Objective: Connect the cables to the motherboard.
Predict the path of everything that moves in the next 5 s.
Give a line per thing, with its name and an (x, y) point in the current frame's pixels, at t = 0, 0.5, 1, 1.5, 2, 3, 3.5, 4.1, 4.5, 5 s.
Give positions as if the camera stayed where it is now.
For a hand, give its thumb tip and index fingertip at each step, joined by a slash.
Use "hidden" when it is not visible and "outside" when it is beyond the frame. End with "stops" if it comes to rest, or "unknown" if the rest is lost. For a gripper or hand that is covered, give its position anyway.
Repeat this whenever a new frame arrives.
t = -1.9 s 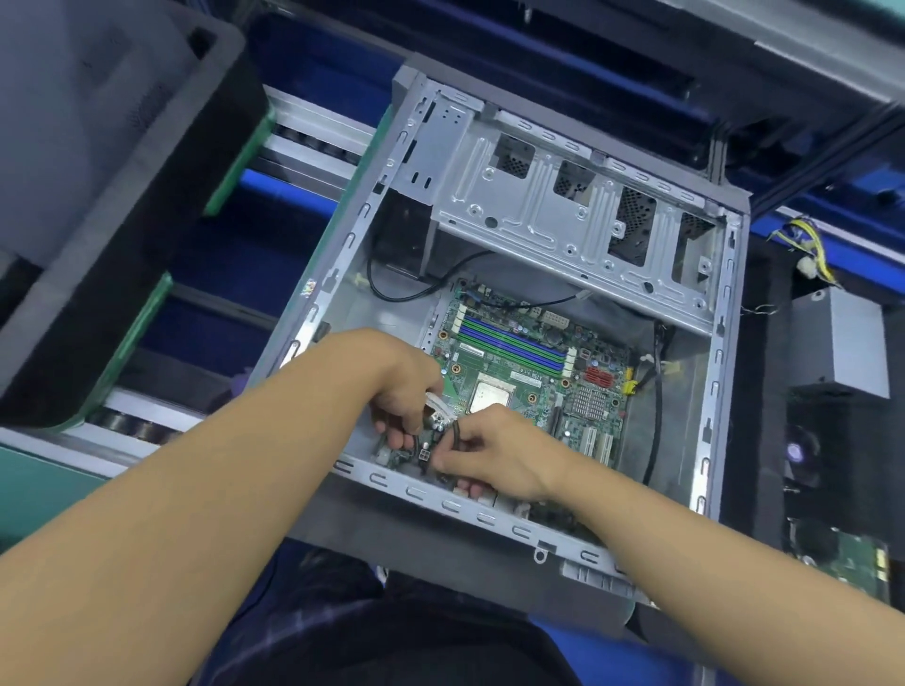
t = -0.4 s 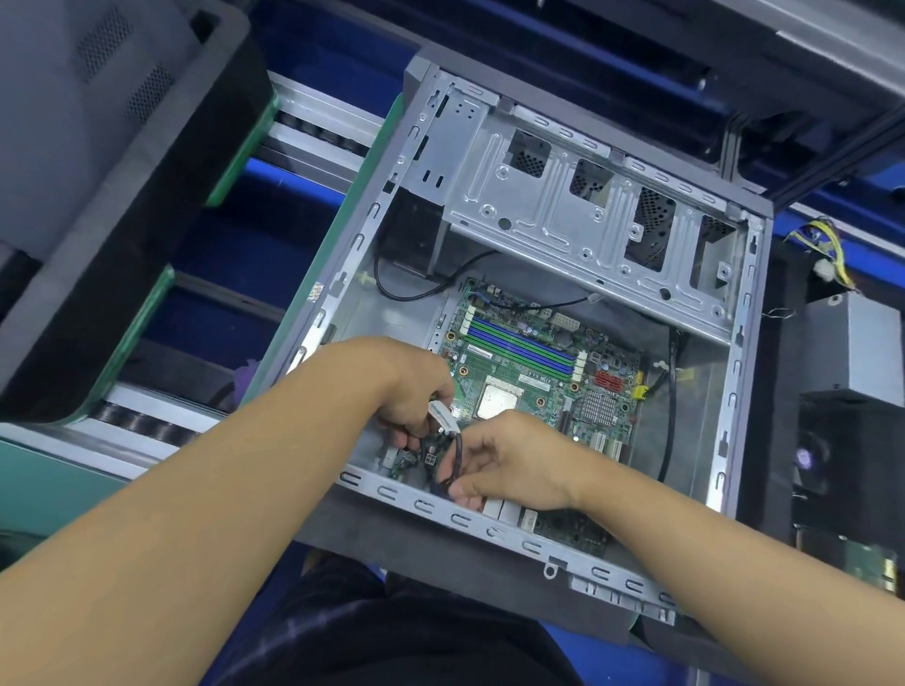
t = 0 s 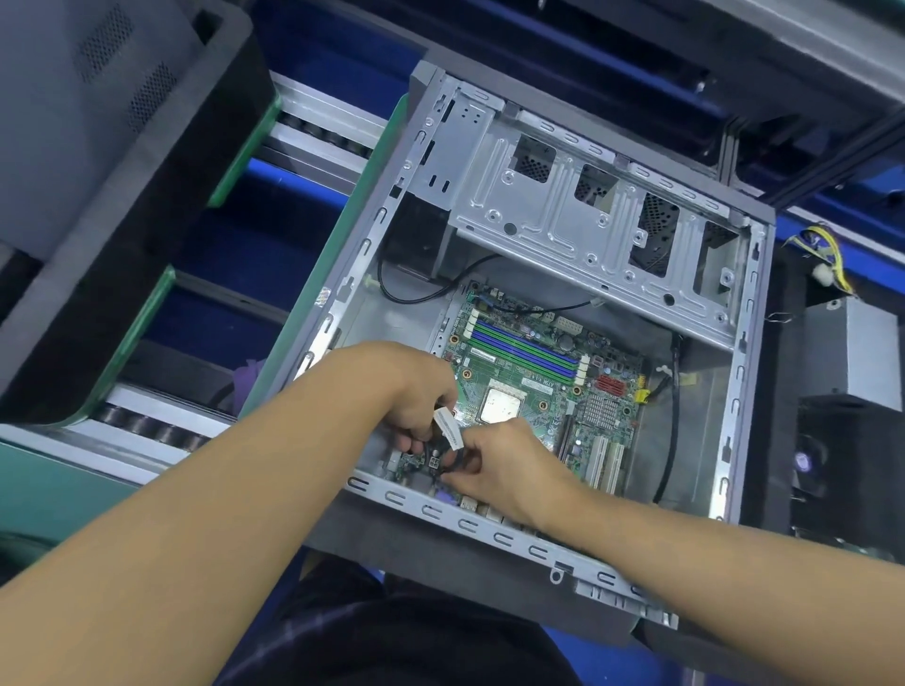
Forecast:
left hand: (422, 428)/(433, 431) (421, 428)/(433, 428) (420, 427)/(431, 434) (420, 430)/(431, 434) (420, 432)/(431, 434) (421, 434)/(433, 435) (421, 437)/(435, 437) (458, 360)/(454, 349) (463, 336)/(458, 340) (483, 301)/(461, 310)
right hand: (446, 474)/(459, 474) (445, 478)/(446, 473) (437, 479)/(446, 471) (449, 476)/(446, 471) (452, 478)/(455, 478) (444, 473)/(454, 476) (446, 477)/(449, 474) (582, 494)/(543, 473) (585, 480)/(573, 483) (582, 477)/(552, 451)

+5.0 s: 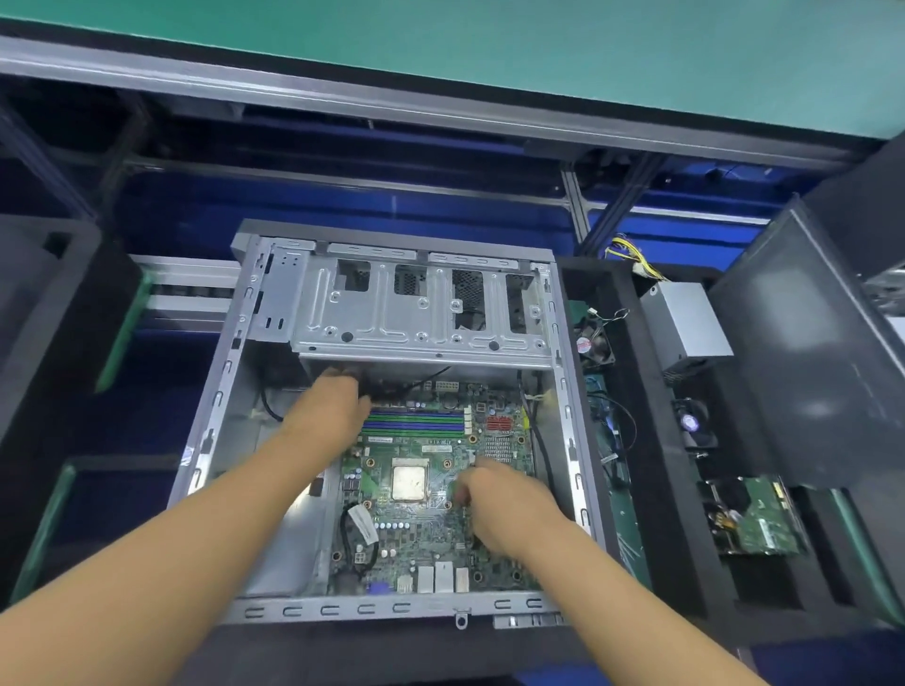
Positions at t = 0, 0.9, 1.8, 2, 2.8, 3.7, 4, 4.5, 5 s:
long black front-panel cable: (271, 410) (323, 408) (335, 405) (331, 441) (319, 532) (359, 518) (378, 492) (377, 481) (384, 477)
left hand: (362, 392)/(346, 406) (320, 424)/(311, 416) (327, 394)/(311, 417) (334, 382)/(305, 394) (329, 472)/(327, 467) (296, 407)/(318, 397) (308, 404)/(328, 386) (437, 425)/(434, 394) (449, 397)/(457, 388)
right hand: (492, 514)/(463, 501) (439, 397)/(438, 408) (392, 407)/(394, 399) (344, 450)/(352, 440) (339, 531)/(349, 548) (471, 434)/(458, 410) (462, 401)/(458, 399) (439, 417)/(454, 403) (455, 415)/(469, 395)

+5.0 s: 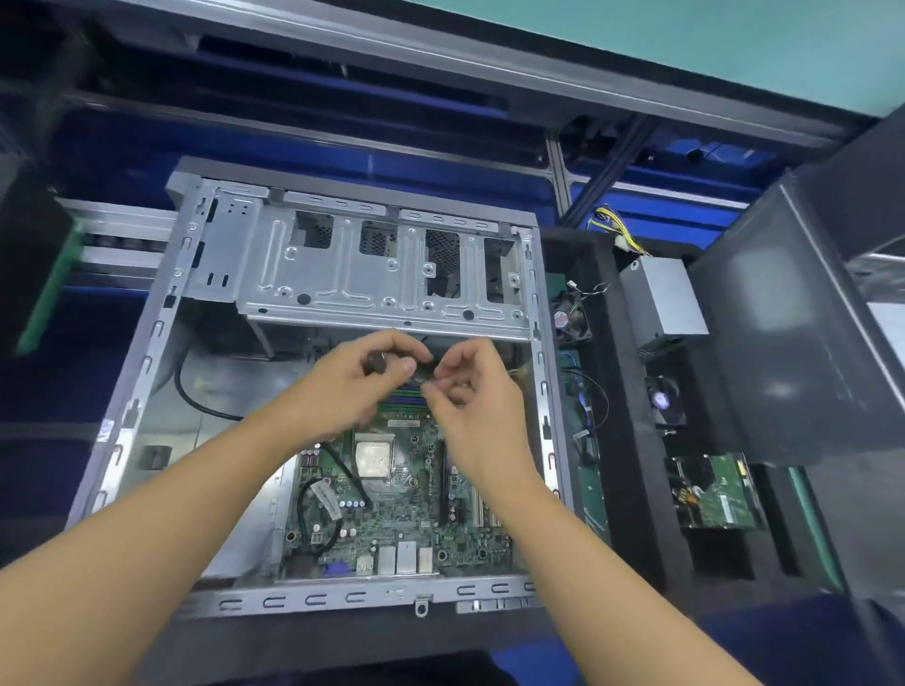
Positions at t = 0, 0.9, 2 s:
long black front-panel cable: (337, 458) (334, 458) (385, 466)
left hand: (417, 369)/(427, 360) (441, 404)/(439, 391) (489, 369)/(475, 373)
right hand: (424, 389)/(439, 367) (431, 407)/(447, 390) (444, 494)/(442, 483)

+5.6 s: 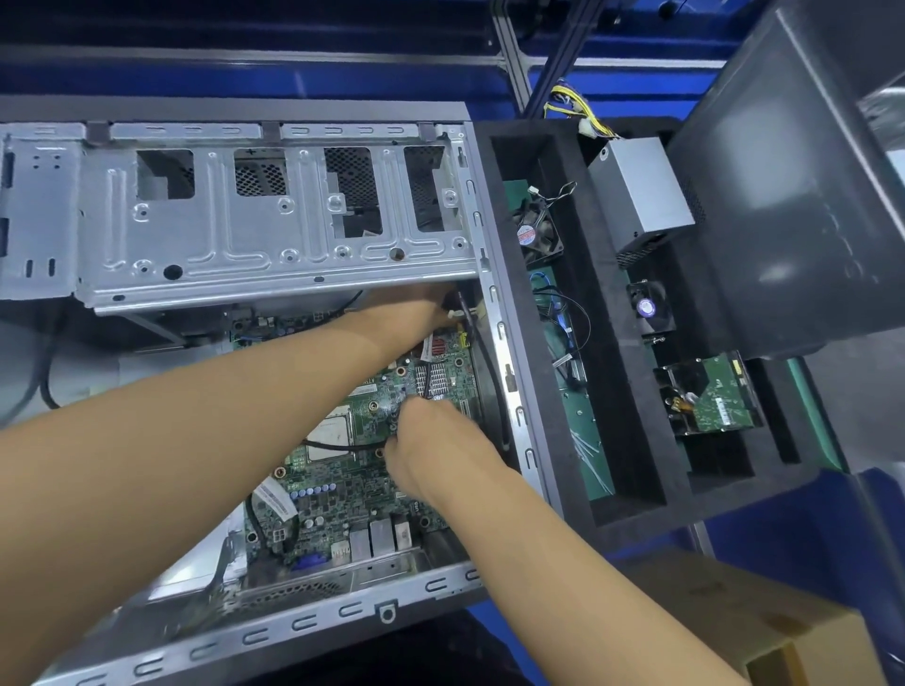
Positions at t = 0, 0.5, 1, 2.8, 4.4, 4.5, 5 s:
long black front-panel cable: (339, 447) (341, 447) (342, 446) (338, 445) (305, 308) (312, 305) (341, 292)

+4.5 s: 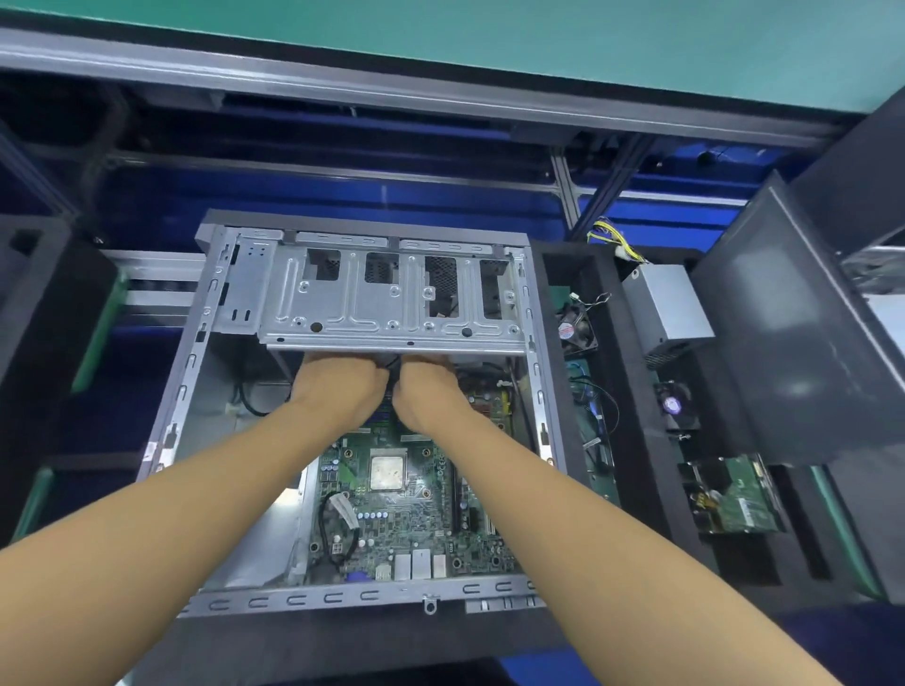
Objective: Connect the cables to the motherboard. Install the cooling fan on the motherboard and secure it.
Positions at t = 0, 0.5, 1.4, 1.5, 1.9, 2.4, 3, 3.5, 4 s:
long black front-panel cable: (392, 365) (408, 353) stops
black CPU cooling fan with heatsink: (673, 406) (673, 406) (673, 406) (673, 406) (660, 414) (707, 380) (510, 371) (356, 426) (371, 395)
left hand: (371, 369)/(367, 386) (370, 389)/(391, 389) (679, 445)/(680, 426) (683, 439)/(676, 411) (670, 422)/(664, 396) (667, 389)/(661, 350) (491, 406)/(514, 319) (322, 439)/(384, 388) (335, 438)/(366, 349)
right hand: (406, 390)/(408, 396) (473, 407)/(452, 391) (737, 466)/(721, 426) (730, 458)/(714, 413) (674, 429)/(655, 370) (710, 400)/(688, 335) (552, 404)/(450, 314) (381, 454)/(290, 353) (338, 388)/(388, 354)

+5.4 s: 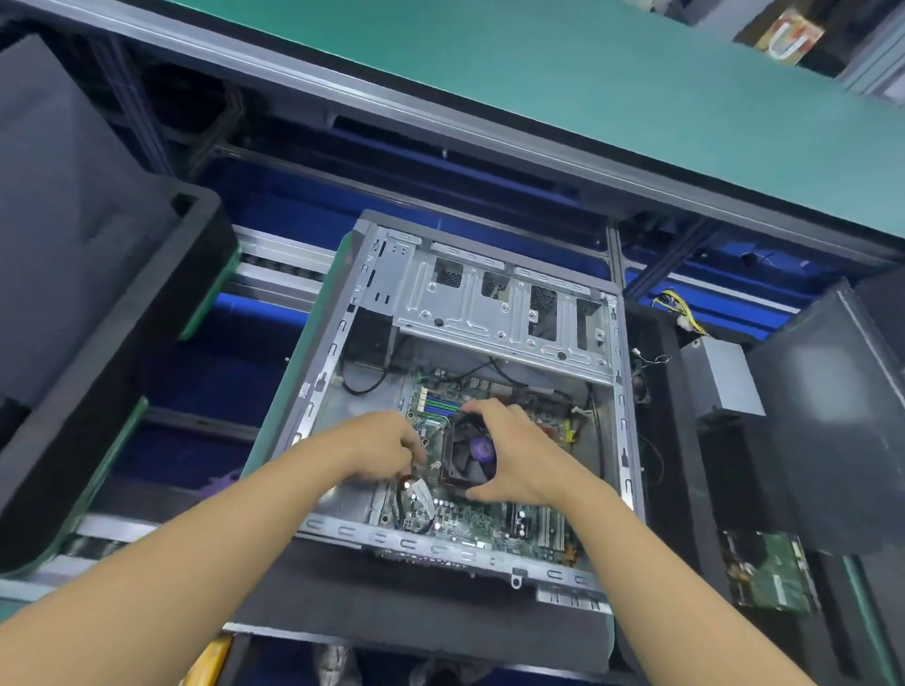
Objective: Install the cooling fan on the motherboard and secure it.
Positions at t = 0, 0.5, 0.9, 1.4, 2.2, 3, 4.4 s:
short black cable with white label: (421, 499) (402, 511) (395, 515) (402, 500) (418, 495) stops
black CPU cooling fan with heatsink: (478, 450) (468, 454) (464, 458) stops
left hand: (398, 452)/(424, 468) (373, 474)/(374, 487) (401, 464)/(382, 487) (386, 462)/(374, 459) (392, 415)/(401, 414) (396, 435)/(402, 421) (402, 433)/(407, 420)
right hand: (463, 493)/(463, 403) (454, 495)/(451, 408) stops

